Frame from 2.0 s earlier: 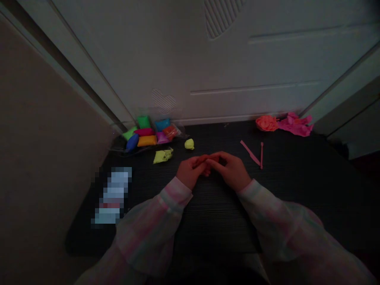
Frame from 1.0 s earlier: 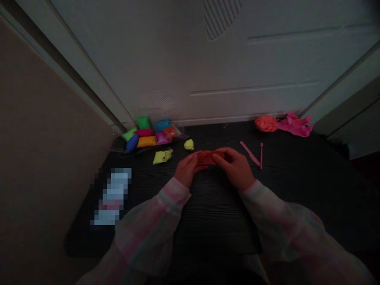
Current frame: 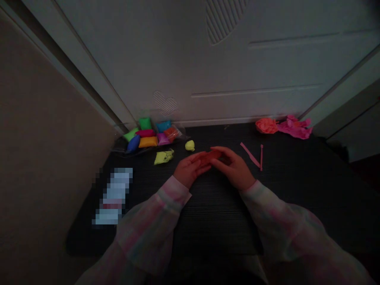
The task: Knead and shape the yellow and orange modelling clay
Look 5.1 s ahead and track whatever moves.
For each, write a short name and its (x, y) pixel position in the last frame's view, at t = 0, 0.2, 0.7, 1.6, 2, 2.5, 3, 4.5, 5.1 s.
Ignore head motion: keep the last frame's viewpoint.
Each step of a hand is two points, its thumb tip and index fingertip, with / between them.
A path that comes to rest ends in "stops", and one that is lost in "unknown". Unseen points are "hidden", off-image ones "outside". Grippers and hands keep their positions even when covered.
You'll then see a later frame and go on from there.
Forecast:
dark orange lump of modelling clay: (208, 158) (208, 159) (207, 159) (199, 153) (202, 156) (191, 162) (187, 167) (203, 157) (204, 157)
left hand: (203, 162)/(206, 153) (204, 164)/(208, 153) (202, 159)/(207, 152) (203, 157)/(202, 151) (202, 161)/(203, 151) (191, 150)/(193, 157) (182, 148)/(190, 160) (207, 164)/(210, 155) (198, 155)/(207, 152)
right hand: (213, 162)/(211, 149) (210, 167)/(207, 153) (214, 160)/(208, 154) (215, 162)/(210, 151) (215, 161)/(211, 151) (215, 159)/(212, 150) (228, 147)/(211, 149) (206, 165)/(206, 149) (203, 171)/(204, 149)

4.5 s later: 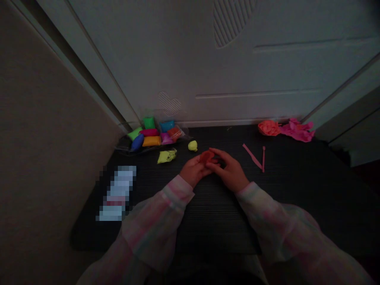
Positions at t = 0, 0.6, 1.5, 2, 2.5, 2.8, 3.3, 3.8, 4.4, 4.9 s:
left hand: (210, 164)/(213, 155) (201, 155)/(210, 153) (199, 151)/(204, 148) (198, 150)/(203, 150) (205, 154)/(208, 151) (206, 155)/(209, 152) (207, 156)/(208, 152) (206, 156)/(207, 152) (205, 155)/(203, 153) (208, 163)/(206, 158)
right hand: (209, 165)/(209, 149) (206, 171)/(207, 149) (205, 161)/(202, 147) (211, 154)/(207, 147) (213, 153)/(209, 151) (213, 153)/(209, 152) (212, 153)/(211, 153) (214, 152)/(211, 154) (213, 156)/(205, 154) (205, 161)/(206, 157)

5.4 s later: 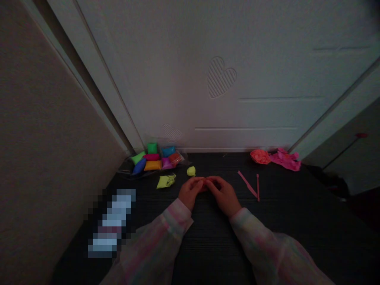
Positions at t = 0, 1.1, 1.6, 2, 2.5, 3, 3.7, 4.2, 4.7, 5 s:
right hand: (208, 183)/(206, 180) (201, 195)/(201, 179) unknown

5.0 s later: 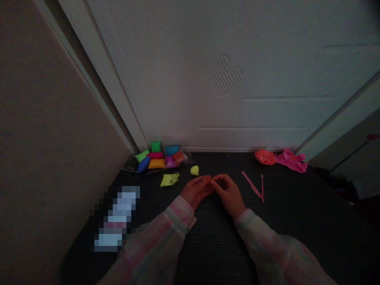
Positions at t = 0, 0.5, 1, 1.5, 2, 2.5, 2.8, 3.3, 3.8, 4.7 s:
left hand: (206, 180)/(208, 178) (208, 182)/(209, 180) (213, 186)/(210, 185) (212, 186)/(212, 183) (209, 184)/(208, 180) (207, 183)/(207, 178) (207, 183)/(205, 176) (208, 183)/(205, 181) (203, 180)/(202, 176) (210, 185)/(210, 176)
right hand: (212, 182)/(213, 180) (212, 183)/(212, 181) (213, 182)/(212, 184) (212, 183)/(210, 182) (211, 185)/(207, 178) (213, 182)/(210, 177) (216, 178)/(215, 172) (210, 187)/(209, 177) (209, 188)/(205, 178) (214, 183)/(209, 176)

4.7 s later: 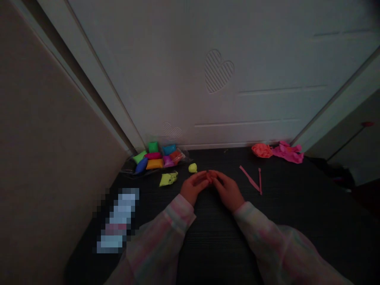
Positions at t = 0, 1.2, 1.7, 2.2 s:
left hand: (208, 182)/(208, 173) (209, 174)/(219, 169) (208, 172)/(216, 165) (196, 160)/(209, 150)
right hand: (212, 179)/(207, 173) (208, 175)/(203, 166) (206, 180)/(203, 163) unknown

